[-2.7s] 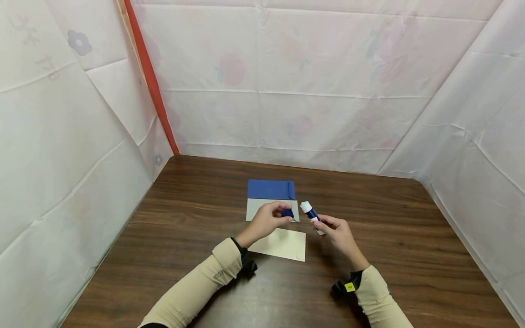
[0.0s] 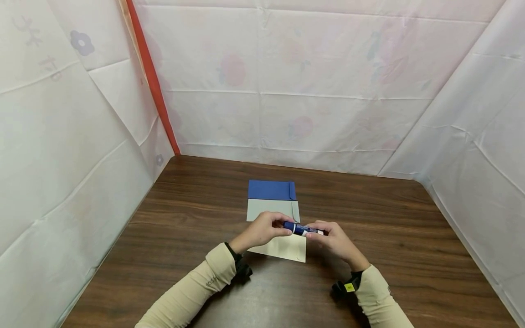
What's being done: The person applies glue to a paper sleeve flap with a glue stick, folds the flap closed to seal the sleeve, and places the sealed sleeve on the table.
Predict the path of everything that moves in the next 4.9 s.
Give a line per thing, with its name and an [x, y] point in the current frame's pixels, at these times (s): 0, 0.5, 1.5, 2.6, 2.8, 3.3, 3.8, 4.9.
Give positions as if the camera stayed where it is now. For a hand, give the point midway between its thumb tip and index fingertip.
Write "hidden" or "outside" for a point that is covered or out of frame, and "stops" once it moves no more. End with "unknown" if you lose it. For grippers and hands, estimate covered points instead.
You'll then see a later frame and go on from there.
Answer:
blue and white glue stick: [308, 231] [306, 228] [304, 230] [304, 231] [304, 231] [302, 229] [307, 222] [323, 213]
blue glue stick cap: [289, 226] [288, 224] [286, 225] [288, 226] [288, 227] [287, 224] [295, 218] [313, 207]
left hand: [287, 230] [286, 227] [285, 228] [286, 230] [286, 230] [284, 226] [279, 220] [266, 213]
right hand: [298, 235] [295, 231] [293, 234] [290, 233] [289, 234] [286, 231] [294, 226] [313, 213]

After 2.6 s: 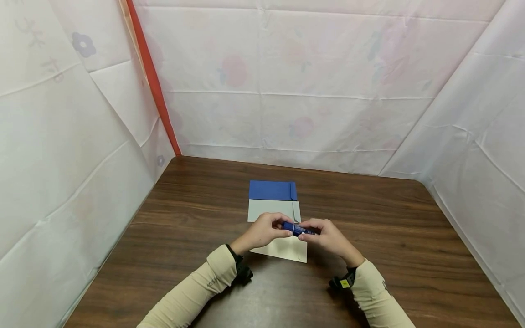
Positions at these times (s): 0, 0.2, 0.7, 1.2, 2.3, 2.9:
blue and white glue stick: [305, 231] [305, 232] [303, 229] [308, 222] [324, 213] [325, 215]
blue glue stick cap: [289, 227] [289, 227] [289, 224] [296, 219] [314, 207] [317, 210]
left hand: [287, 230] [287, 231] [285, 226] [280, 220] [267, 213] [264, 211]
right hand: [291, 233] [290, 234] [287, 232] [295, 227] [314, 214] [317, 216]

